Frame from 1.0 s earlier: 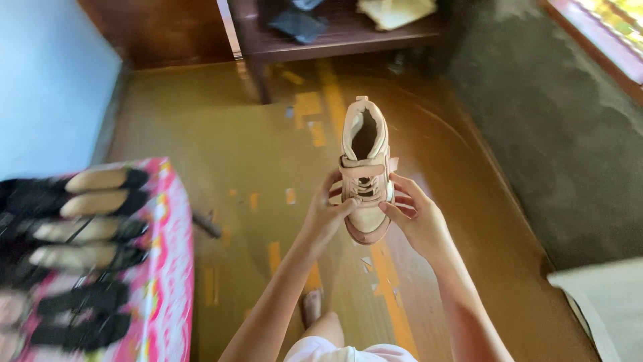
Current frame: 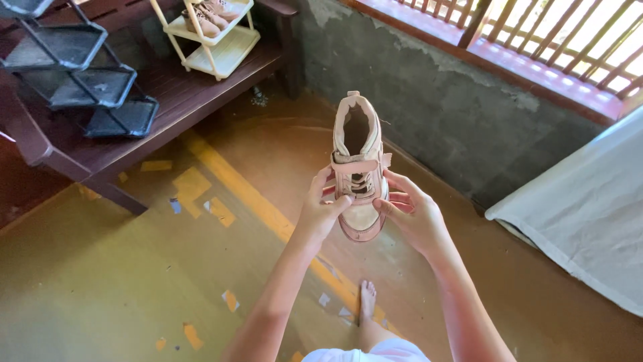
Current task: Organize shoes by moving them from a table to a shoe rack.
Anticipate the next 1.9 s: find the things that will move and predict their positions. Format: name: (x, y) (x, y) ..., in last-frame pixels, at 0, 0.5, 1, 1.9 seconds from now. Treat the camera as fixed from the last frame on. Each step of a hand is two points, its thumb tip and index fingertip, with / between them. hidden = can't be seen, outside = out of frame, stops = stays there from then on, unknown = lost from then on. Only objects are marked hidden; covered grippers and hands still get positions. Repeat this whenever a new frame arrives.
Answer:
pink and white sneaker: (359, 170) (388, 90) (369, 36) outside
left hand: (347, 199)/(336, 165) (381, 113)/(369, 91) (365, 55)/(355, 39) outside
right hand: (373, 203)/(382, 171) (407, 107)/(409, 84) (385, 51)/(386, 33) outside

